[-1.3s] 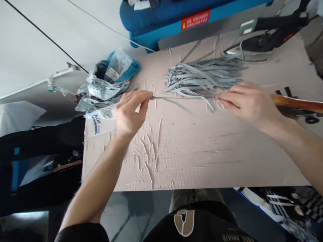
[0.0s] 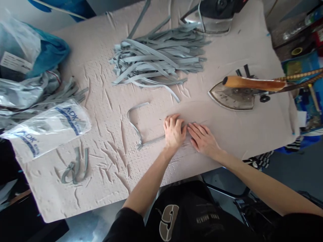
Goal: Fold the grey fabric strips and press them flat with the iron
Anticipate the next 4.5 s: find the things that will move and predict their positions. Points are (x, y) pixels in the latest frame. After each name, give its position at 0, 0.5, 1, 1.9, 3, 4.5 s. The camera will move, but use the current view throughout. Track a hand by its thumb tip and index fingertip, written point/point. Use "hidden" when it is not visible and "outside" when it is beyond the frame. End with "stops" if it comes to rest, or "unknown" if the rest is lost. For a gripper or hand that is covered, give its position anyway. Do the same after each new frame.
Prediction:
knotted grey fabric strip: (148, 142) (148, 142) (148, 142) (148, 142) (141, 146) (139, 143)
steam iron with wooden handle: (235, 93) (235, 93) (235, 93) (216, 119) (194, 124) (164, 137)
left hand: (185, 126)/(185, 122) (187, 123)/(183, 119) (189, 121)/(178, 110) (189, 122)/(178, 110) (164, 133)/(158, 122) (141, 146)/(141, 148)
right hand: (191, 139)/(186, 128) (193, 138)/(189, 125) (198, 132)/(193, 121) (216, 124)/(224, 96) (191, 130)/(198, 104) (164, 143)/(164, 113)

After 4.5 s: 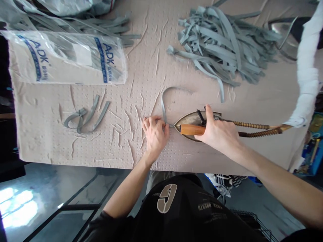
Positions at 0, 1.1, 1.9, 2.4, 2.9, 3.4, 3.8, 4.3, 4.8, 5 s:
knotted grey fabric strip: (166, 122) (167, 111) (177, 126) (172, 126) (168, 126) (151, 110) (148, 111) (157, 126) (166, 125) (167, 126)
steam iron with wooden handle: (197, 127) (184, 126) (217, 128) (202, 128) (202, 127) (191, 127) (193, 127) (184, 124) (235, 124) (251, 124)
left hand: (166, 125)/(165, 127) (161, 127)/(163, 128) (174, 127)/(176, 126) (171, 126)/(171, 125) (167, 124)/(167, 128) (164, 126)/(165, 126) (165, 124)/(164, 127) (156, 123)/(161, 122) (153, 124)/(155, 122) (145, 126)/(146, 125)
right hand: (195, 133)/(210, 105) (182, 129)/(192, 106) (215, 132)/(233, 107) (198, 133)/(214, 106) (194, 133)/(212, 106) (187, 132)/(201, 105) (187, 132)/(205, 105) (182, 129)/(195, 108) unknown

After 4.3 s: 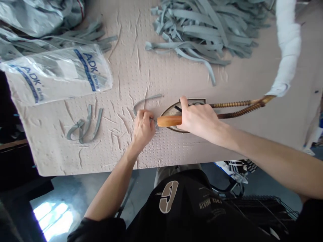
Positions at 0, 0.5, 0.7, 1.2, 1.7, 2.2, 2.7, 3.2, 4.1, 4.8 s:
knotted grey fabric strip: (153, 124) (161, 121) (162, 122) (163, 120) (164, 122) (174, 149) (183, 142) (161, 141) (170, 107) (168, 105)
steam iron with wooden handle: (177, 116) (233, 106) (252, 102) (263, 93) stops
left hand: (150, 121)/(154, 118) (147, 123)/(149, 120) (140, 126)/(141, 125) (156, 118)/(152, 114) (166, 125)/(166, 124) (180, 151)/(179, 150) (180, 144)/(179, 149) (139, 143)/(138, 146) (161, 108)/(160, 108) (205, 117)/(211, 109)

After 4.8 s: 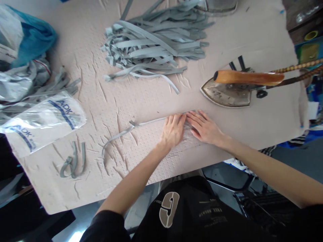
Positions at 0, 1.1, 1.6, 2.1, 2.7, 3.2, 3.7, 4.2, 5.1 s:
knotted grey fabric strip: (141, 124) (142, 123) (142, 123) (141, 124) (141, 123) (136, 125) (145, 127) (140, 130) (137, 134)
steam iron with wooden handle: (229, 87) (229, 87) (229, 86) (214, 109) (202, 111) (187, 114) (168, 119) (163, 121) (152, 125)
left hand: (180, 125)/(184, 116) (185, 128)/(192, 116) (184, 127)/(191, 116) (184, 127)/(189, 116) (173, 129)/(178, 120) (156, 132)/(163, 125) (141, 137)/(149, 130) (139, 138)/(142, 134) (134, 139)/(140, 138)
right hand: (192, 129)/(185, 118) (200, 127)/(192, 119) (225, 89)/(244, 66) (216, 113)/(224, 86) (204, 115)/(209, 88) (186, 117)/(193, 92) (168, 122)/(170, 94) (160, 125)/(165, 95) (150, 130)/(151, 99)

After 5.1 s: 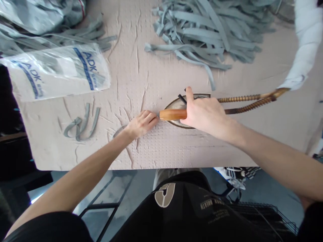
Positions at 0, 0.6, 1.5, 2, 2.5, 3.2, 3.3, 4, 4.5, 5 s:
knotted grey fabric strip: (157, 116) (155, 118) (159, 115) (127, 123) (127, 124) (156, 119) (156, 119) (175, 113) (159, 118) (179, 126)
steam iron with wooden handle: (180, 112) (174, 114) (193, 114) (180, 115) (171, 115) (246, 112) (248, 112) (264, 108) (268, 107) (278, 111)
left hand: (154, 120)/(157, 122) (151, 123)/(156, 122) (151, 125)/(159, 117) (150, 128)/(158, 121) (148, 128)/(156, 122) (147, 126)/(154, 123) (147, 124)/(152, 121) (177, 114)/(177, 110) (185, 118)/(184, 116) (208, 125)/(209, 125)
right hand: (178, 117)/(190, 85) (176, 117)/(180, 91) (197, 115)/(202, 89) (184, 117)/(189, 89) (174, 115)/(177, 96) (248, 114)/(257, 97) unknown

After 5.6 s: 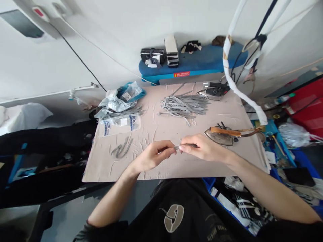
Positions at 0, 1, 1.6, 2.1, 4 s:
knotted grey fabric strip: (177, 147) (162, 153) (173, 149) (184, 151) (207, 105)
left hand: (175, 149)/(176, 155) (153, 158)/(154, 159) (148, 155)/(148, 158) (151, 159)/(151, 160) (188, 103)/(185, 102)
right hand: (179, 149)/(182, 155) (168, 155)/(173, 160) (203, 148)/(206, 155) (257, 144)/(255, 140) (260, 115)/(261, 119)

